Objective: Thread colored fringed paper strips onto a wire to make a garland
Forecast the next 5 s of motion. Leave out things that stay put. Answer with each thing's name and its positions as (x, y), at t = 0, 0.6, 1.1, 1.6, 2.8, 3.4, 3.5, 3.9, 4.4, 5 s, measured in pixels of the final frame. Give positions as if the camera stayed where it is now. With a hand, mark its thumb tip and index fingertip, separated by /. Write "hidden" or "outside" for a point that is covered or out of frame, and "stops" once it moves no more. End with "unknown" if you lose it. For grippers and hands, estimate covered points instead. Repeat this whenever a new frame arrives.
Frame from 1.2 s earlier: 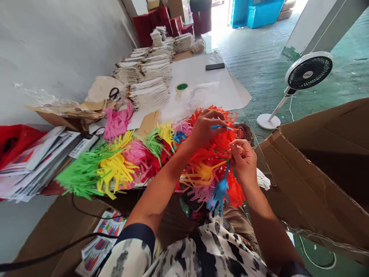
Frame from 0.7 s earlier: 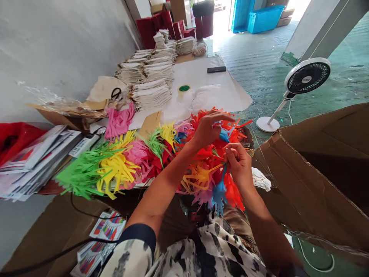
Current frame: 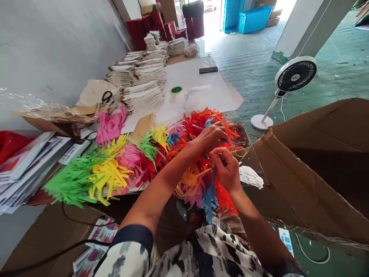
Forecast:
multicolored fringed paper garland on wire: (208, 187) (207, 184) (208, 185) (208, 186) (208, 184) (207, 183) (207, 183) (207, 183) (208, 183) (221, 178)
blue fringed paper strip: (210, 123) (182, 115) (208, 143) (210, 142) (204, 141) (204, 140) (205, 141) (203, 146) (203, 149) (208, 163)
left hand: (226, 140)/(227, 143) (178, 111)/(186, 121) (207, 142)/(207, 152) (210, 145)/(208, 149) (201, 138)/(203, 141) (204, 140)/(204, 141) (205, 141)/(205, 141) (206, 143)/(208, 147) (209, 149)/(209, 144) (215, 172)/(203, 177)
right hand: (213, 154)/(211, 156) (213, 146)/(213, 148) (210, 140)/(213, 143) (209, 142)/(212, 143) (204, 142)/(208, 145) (207, 143)/(213, 133) (208, 142)/(213, 133) (207, 142)/(210, 134) (210, 142)/(211, 144) (224, 131)/(227, 134)

